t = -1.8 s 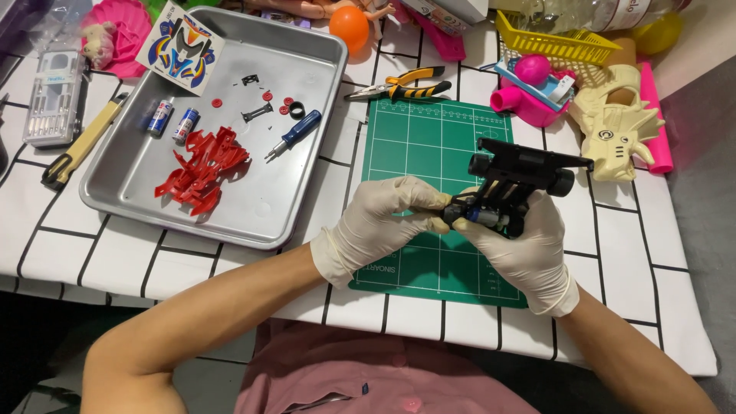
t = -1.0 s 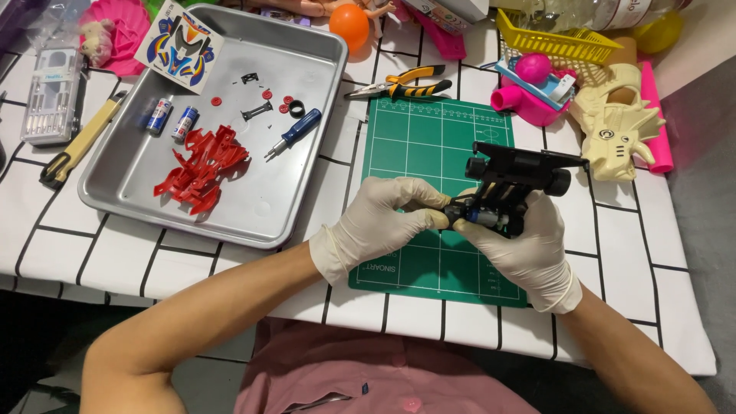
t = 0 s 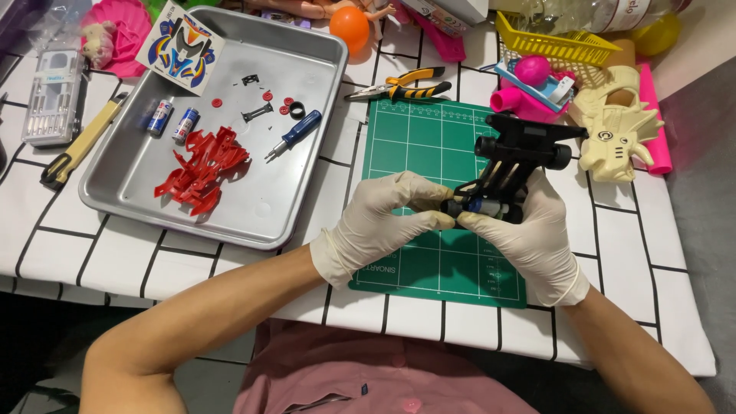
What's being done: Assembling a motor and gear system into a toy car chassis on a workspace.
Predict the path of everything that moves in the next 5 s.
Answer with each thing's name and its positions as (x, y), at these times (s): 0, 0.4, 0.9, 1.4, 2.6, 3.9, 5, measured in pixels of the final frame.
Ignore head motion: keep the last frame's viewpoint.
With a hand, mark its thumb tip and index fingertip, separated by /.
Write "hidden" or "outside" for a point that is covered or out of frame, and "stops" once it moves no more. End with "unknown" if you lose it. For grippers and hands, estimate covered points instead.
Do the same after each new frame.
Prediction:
black toy car chassis: (514, 170) (502, 170) (503, 167) (503, 171) (503, 172) (507, 173) (510, 199)
right hand: (456, 214)/(489, 180) (451, 219)/(478, 185) (452, 218)/(478, 180) (454, 216)/(479, 183) (451, 211)/(481, 184) (456, 213)/(485, 185) (467, 220)/(493, 204)

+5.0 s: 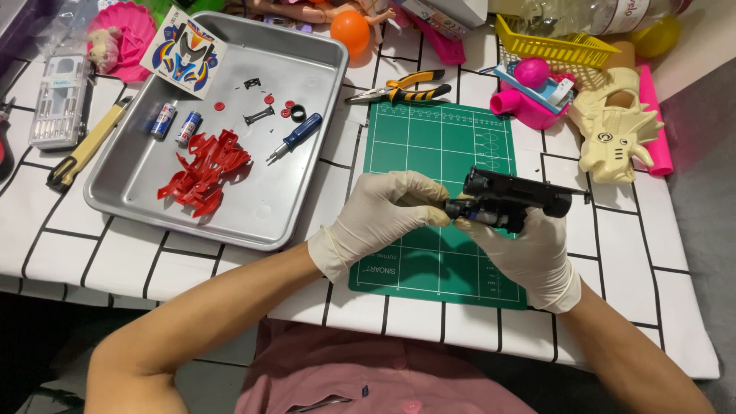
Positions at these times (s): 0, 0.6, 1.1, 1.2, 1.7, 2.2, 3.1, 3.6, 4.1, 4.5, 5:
black toy car chassis: (511, 200) (504, 179) (507, 178) (506, 175) (505, 171) (510, 174) (501, 181) (499, 180) (510, 173) (509, 178) (505, 180)
right hand: (467, 221)/(494, 205) (452, 215)/(481, 191) (463, 210)/(491, 195) (457, 209)/(489, 195) (455, 214)/(487, 184) (451, 214)/(482, 189) (447, 225)/(478, 194) (448, 225)/(479, 190) (452, 220)/(485, 185) (452, 218)/(483, 188) (454, 221)/(480, 194)

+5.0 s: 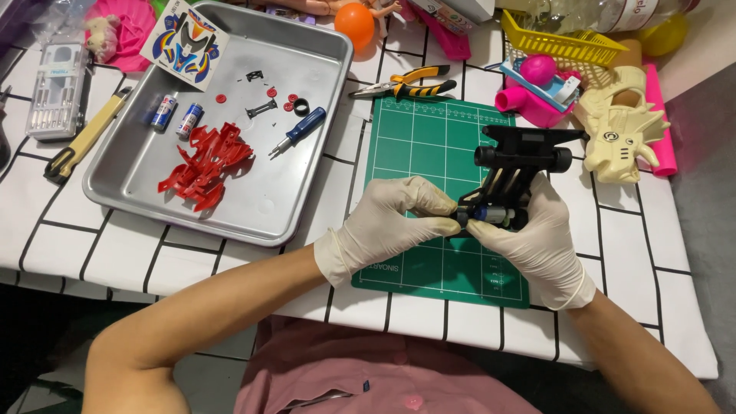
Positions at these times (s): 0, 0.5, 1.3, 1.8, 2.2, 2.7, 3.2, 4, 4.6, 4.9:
black toy car chassis: (512, 178) (507, 179) (516, 169) (511, 172) (503, 178) (504, 183) (503, 182) (511, 171) (529, 164) (529, 164)
black rubber tire: (461, 215) (460, 218) (462, 208) (458, 216) (455, 227) (456, 229) (456, 229) (462, 217) (472, 209) (473, 209)
left hand: (457, 230)/(456, 209) (456, 233)/(456, 212) (463, 224)/(462, 196) (457, 214)/(461, 203) (455, 226)/(461, 216) (454, 227)/(462, 223) (455, 224)/(461, 222) (457, 214)/(458, 194) (411, 186)/(414, 167) (227, 88)/(228, 72)
right hand: (459, 219)/(486, 192) (461, 222)/(488, 192) (461, 217)/(490, 174) (458, 227)/(483, 182) (458, 240)/(478, 191) (465, 239)/(479, 189) (463, 235)/(477, 185) (460, 236)/(483, 182) (477, 216)/(497, 171) (479, 215)/(498, 170)

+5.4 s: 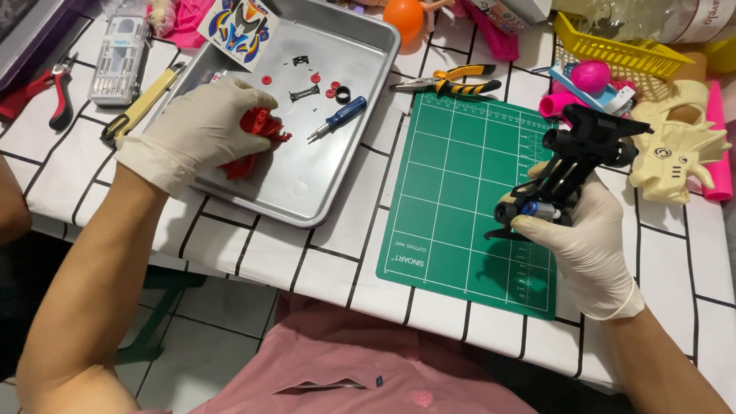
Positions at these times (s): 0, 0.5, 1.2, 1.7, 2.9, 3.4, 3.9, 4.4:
black toy car chassis: (566, 170) (532, 179) (519, 179) (529, 186) (544, 218) (536, 226) stops
black rubber tire: (505, 213) (482, 215) (469, 215) hidden (495, 245) (487, 252) stops
black rubber tire: (343, 95) (348, 96) (472, 163) hidden (501, 182) (510, 195) stops
left hand: (271, 147)/(272, 105) (338, 96)/(352, 103) (474, 176)/(482, 164) (508, 209)/(517, 181) (503, 193)/(510, 168) (510, 207)/(509, 178) (513, 215)/(516, 182) (512, 218)/(513, 189)
right hand: (511, 220)/(535, 175) (509, 207)/(507, 175) (507, 200)/(501, 174) (483, 212)/(515, 144) (515, 204)/(543, 182) (512, 219)/(539, 192) (516, 220)/(538, 194) (517, 208)/(537, 189)

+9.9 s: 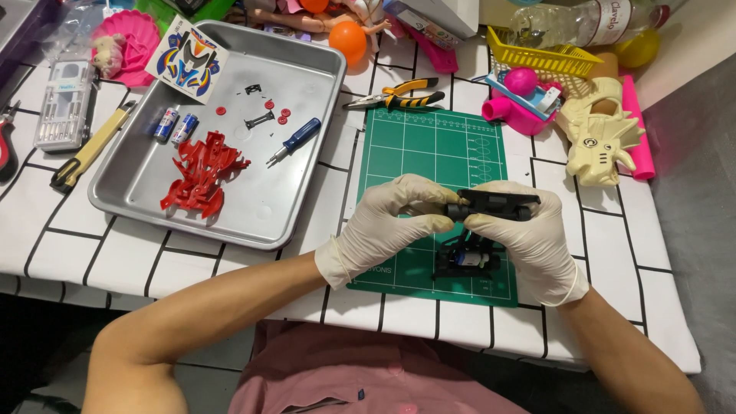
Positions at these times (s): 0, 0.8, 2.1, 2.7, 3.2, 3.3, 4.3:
black toy car chassis: (481, 231) (477, 235) (477, 240) (473, 240) (469, 234) (469, 231) (460, 183)
black rubber tire: (442, 259) (441, 265) (440, 269) (437, 269) (434, 263) (433, 260) (428, 210)
black rubber tire: (454, 212) (451, 216) (449, 222) (446, 220) (445, 212) (445, 209) (445, 152)
left hand: (456, 224)/(452, 196) (453, 224)/(448, 201) (452, 231)/(446, 210) (448, 228)/(441, 214) (450, 220)/(442, 202) (449, 217)/(442, 199) (445, 137)/(438, 139)
right hand: (455, 228)/(472, 202) (456, 227)/(465, 208) (453, 231)/(462, 211) (448, 231)/(459, 216) (449, 222)/(458, 206) (448, 218)/(458, 201) (441, 154)/(451, 139)

